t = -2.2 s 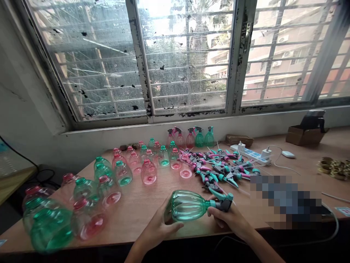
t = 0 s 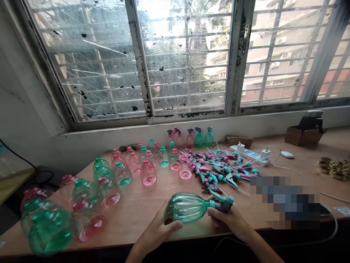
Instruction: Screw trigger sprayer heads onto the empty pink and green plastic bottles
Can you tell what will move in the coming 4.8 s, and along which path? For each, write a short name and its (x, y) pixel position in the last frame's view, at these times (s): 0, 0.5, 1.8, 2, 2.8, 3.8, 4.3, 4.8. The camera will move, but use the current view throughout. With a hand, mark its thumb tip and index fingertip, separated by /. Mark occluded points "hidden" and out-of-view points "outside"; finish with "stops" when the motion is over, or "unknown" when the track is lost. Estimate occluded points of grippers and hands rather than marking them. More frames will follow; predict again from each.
left hand: (184, 222)/(182, 196) (184, 222)/(182, 196) (181, 221)/(181, 194) (183, 226)/(176, 190) (184, 233)/(174, 190) (184, 227)/(174, 189) (184, 227)/(179, 193) (183, 226)/(180, 194)

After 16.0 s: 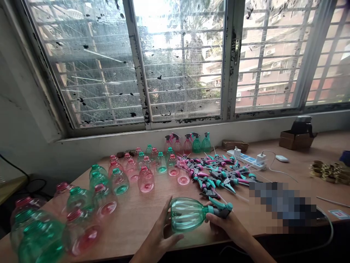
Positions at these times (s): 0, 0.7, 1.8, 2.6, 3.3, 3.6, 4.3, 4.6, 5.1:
grey and teal trigger sprayer head: (224, 210) (223, 208) (216, 201) (220, 202) (218, 203) (219, 202) (219, 203) (218, 205) (218, 207)
left hand: (182, 234)/(171, 195) (182, 232)/(171, 195) (179, 222)/(168, 194) (181, 232)/(171, 196) stops
right hand: (207, 213)/(205, 205) (208, 212)/(208, 210) (203, 201)/(206, 205) (207, 205)/(208, 206) (206, 205)/(208, 207) (206, 205)/(209, 207) (206, 206)/(207, 205) (205, 209)/(205, 206) (205, 211)/(204, 207)

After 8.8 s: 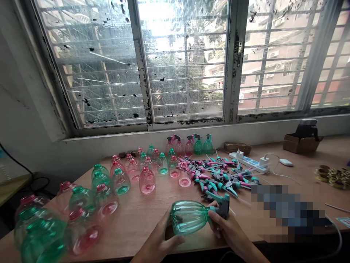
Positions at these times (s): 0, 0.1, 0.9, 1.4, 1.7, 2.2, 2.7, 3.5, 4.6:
left hand: (185, 237)/(180, 201) (184, 238)/(178, 201) (183, 239)/(178, 202) (183, 243)/(177, 202) (182, 240)/(173, 198) stops

